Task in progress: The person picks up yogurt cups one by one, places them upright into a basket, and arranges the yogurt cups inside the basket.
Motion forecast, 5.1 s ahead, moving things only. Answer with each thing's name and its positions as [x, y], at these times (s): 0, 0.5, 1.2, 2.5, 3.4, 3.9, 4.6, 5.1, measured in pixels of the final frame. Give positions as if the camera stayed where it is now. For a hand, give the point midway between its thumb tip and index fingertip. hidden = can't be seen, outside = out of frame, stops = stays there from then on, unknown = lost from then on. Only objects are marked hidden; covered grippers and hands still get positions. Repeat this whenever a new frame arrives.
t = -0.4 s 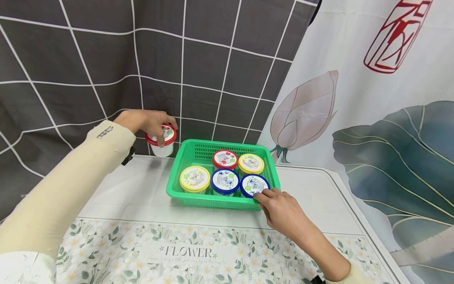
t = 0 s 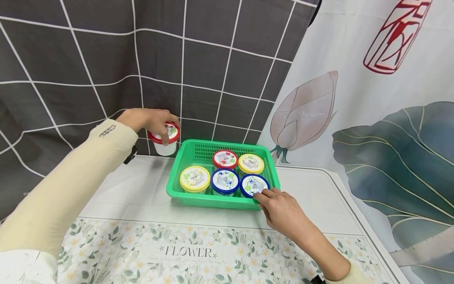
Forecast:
white yogurt cup with red lid: [165, 139] [169, 136] [176, 136] [187, 137] [196, 145] [197, 151] [197, 155] [198, 157]
left hand: [175, 135] [179, 132] [185, 133] [198, 134] [205, 143] [207, 150] [207, 153] [208, 157]

